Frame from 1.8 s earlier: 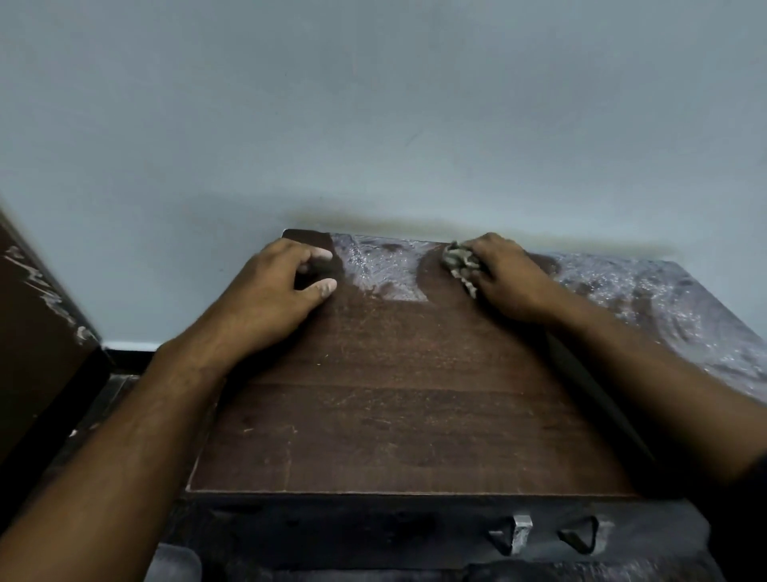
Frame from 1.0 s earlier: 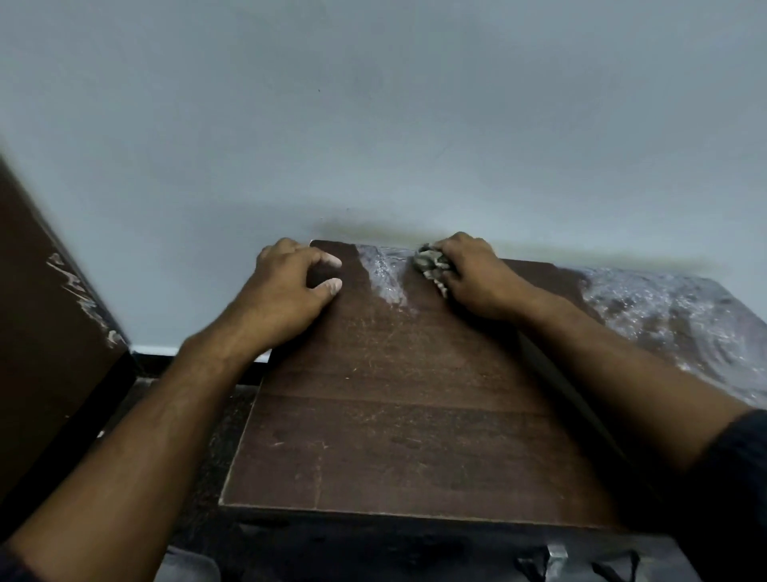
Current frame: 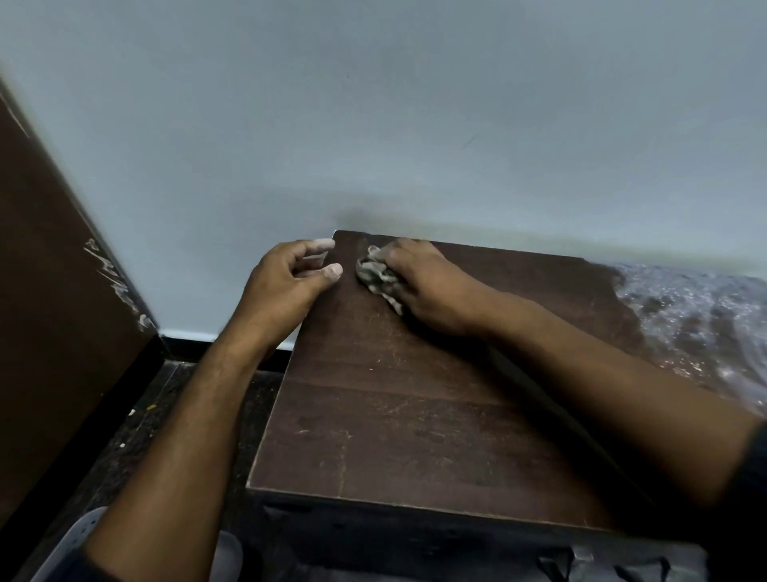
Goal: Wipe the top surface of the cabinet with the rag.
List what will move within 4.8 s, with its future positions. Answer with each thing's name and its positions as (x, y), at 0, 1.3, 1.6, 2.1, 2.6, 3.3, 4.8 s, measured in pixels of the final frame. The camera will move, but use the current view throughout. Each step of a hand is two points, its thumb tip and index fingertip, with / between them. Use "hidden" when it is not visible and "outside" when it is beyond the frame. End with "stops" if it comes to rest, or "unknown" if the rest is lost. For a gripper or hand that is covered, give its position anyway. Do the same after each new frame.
crumpled grey-green patterned rag: (379, 274) (516, 260) (438, 262) (548, 268) (434, 254) (361, 271) (388, 297)
left hand: (338, 268)/(336, 241) (332, 261)/(333, 233) (337, 267)/(338, 237) (332, 268)/(333, 239) (323, 271)/(324, 244) (289, 277)/(305, 267) (286, 314)/(308, 308)
right hand: (381, 278)/(368, 256) (519, 267)/(519, 250) (436, 269)/(439, 256) (555, 276)/(560, 256) (436, 261)/(439, 241) (361, 274)/(349, 258) (387, 306)/(377, 281)

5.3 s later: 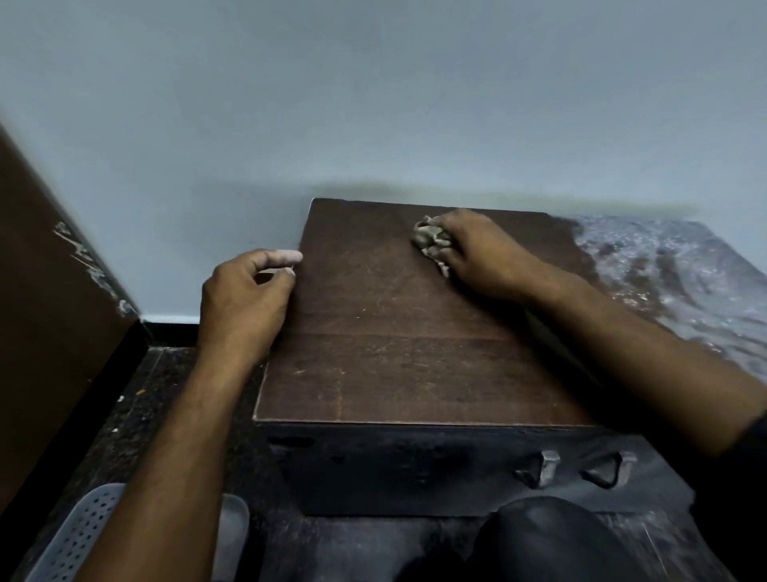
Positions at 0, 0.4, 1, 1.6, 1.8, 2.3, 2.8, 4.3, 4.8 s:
crumpled grey-green patterned rag: (433, 240) (400, 258) (404, 221) (503, 292) (618, 342) (738, 362) outside outside outside
left hand: (285, 268)/(300, 254) (277, 273)/(288, 252) (281, 260)/(290, 237) (502, 266)/(513, 251) (559, 310)/(568, 302) (711, 373)/(708, 367) outside outside outside
right hand: (432, 248)/(424, 228) (408, 266)/(392, 246) (402, 227)/(404, 218) (508, 298)/(497, 271) (635, 362)/(609, 321) (740, 377)/(720, 336) outside outside outside

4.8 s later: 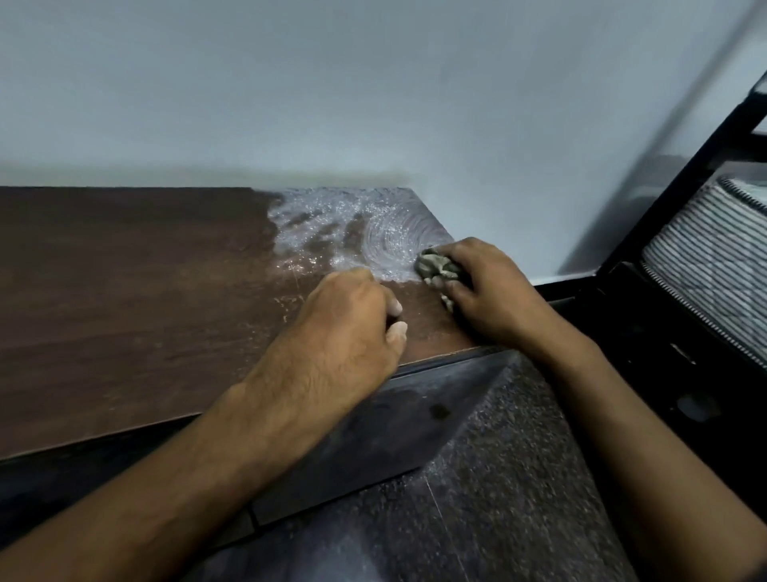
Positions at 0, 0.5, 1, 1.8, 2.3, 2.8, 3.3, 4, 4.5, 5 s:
crumpled grey-green patterned rag: (437, 271) (414, 285) (437, 251) (431, 218) (405, 194) (383, 184) (330, 200) (387, 278) (378, 247) (295, 254)
left hand: (408, 312)/(405, 299) (407, 303)/(404, 295) (398, 299)/(397, 291) (436, 303)/(420, 286) (398, 280)/(400, 269) (306, 256)/(295, 235) (265, 248)/(267, 246) (271, 249)/(273, 250) (261, 251)/(268, 245) (239, 252)/(257, 228)
right hand: (434, 282)/(426, 254) (419, 297)/(406, 274) (433, 259)/(425, 242) (430, 225)/(423, 213) (409, 199)/(403, 198) (383, 189)/(386, 186) (336, 210)/(331, 213) (389, 285)/(372, 265) (379, 253)/(366, 234) (296, 264)/(279, 246)

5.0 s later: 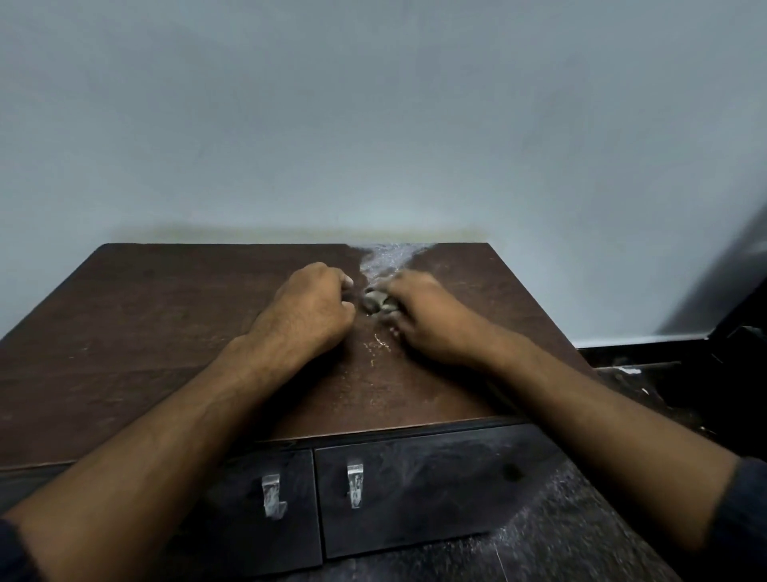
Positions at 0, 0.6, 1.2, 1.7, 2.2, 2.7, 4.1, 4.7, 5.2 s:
crumpled grey-green patterned rag: (382, 305) (394, 280) (321, 339) (363, 264) (337, 246) (416, 266) (327, 322) (257, 353) (425, 342)
left hand: (339, 302)/(353, 282) (316, 295)/(336, 273) (294, 273)/(317, 246) (289, 278)/(308, 253) (305, 276)/(315, 250) (353, 284)/(368, 257) (167, 327)/(210, 293) (183, 321)/(218, 297) (331, 337)/(351, 318)
right hand: (382, 314)/(369, 297) (398, 280)/(395, 277) (313, 334)/(305, 317) (370, 272)/(357, 262) (342, 254)/(339, 240) (423, 278)/(410, 279) (338, 319)/(311, 306) (266, 358)/(242, 338) (433, 351)/(413, 322)

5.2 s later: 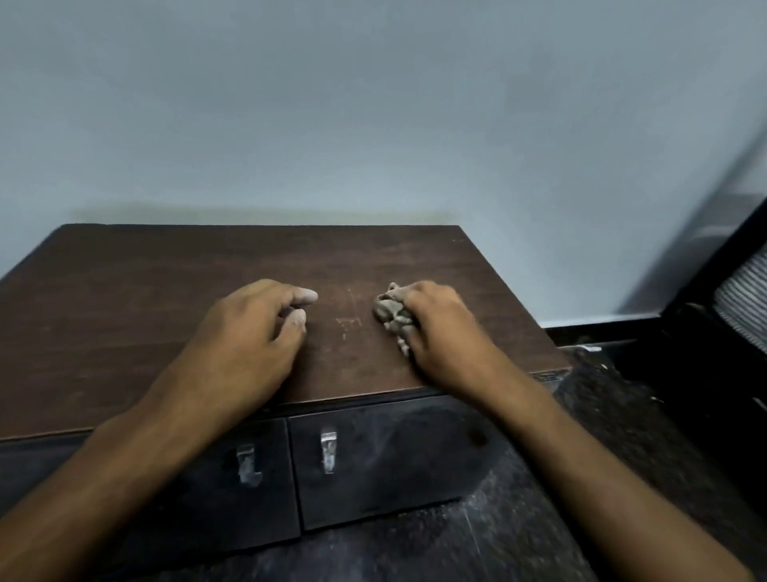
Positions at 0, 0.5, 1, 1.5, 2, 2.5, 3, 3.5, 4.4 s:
crumpled grey-green patterned rag: (394, 316) (453, 346) (452, 341) (418, 260) (436, 228) (282, 275) (236, 303) (4, 379) outside
left hand: (301, 309)/(321, 292) (415, 321)/(421, 302) (413, 309)/(415, 290) (393, 253)/(388, 254) (347, 251)/(349, 238) (240, 235)/(257, 231) (175, 293)/(191, 270) outside outside
right hand: (402, 323)/(382, 297) (460, 356)/(439, 327) (465, 348)/(439, 322) (427, 267)/(411, 264) (436, 237)/(432, 235) (296, 278)/(283, 269) (252, 308)/(223, 284) (21, 391)/outside outside

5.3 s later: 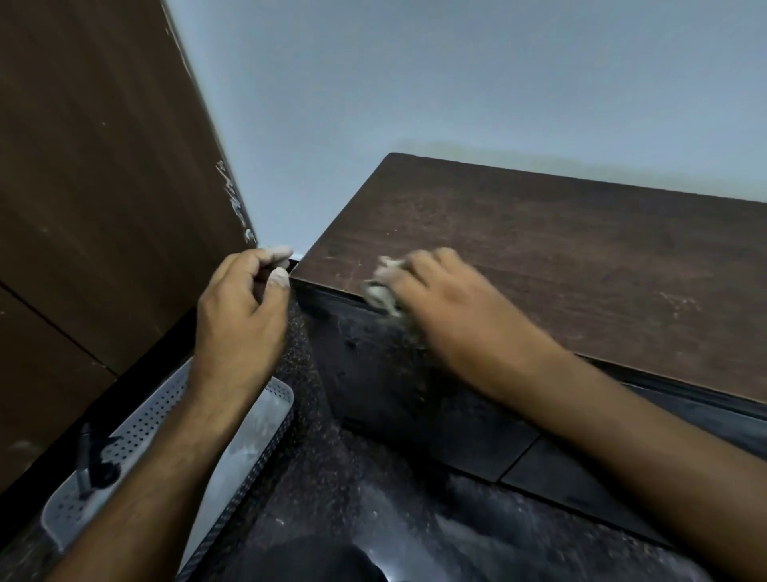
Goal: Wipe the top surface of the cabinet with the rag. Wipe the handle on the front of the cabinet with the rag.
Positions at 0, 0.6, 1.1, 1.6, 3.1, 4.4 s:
crumpled grey-green patterned rag: (386, 290) (269, 270) (286, 269) (588, 346) outside (600, 539)
left hand: (274, 270)/(287, 249) (245, 287)/(257, 244) (264, 295)/(278, 254) (436, 309)/(451, 294) (701, 381)/(704, 365) (628, 541)/(583, 498)
right hand: (402, 304)/(381, 275) (296, 268)/(287, 249) (309, 270)/(301, 249) (599, 369)/(568, 317) outside (608, 493)/(603, 451)

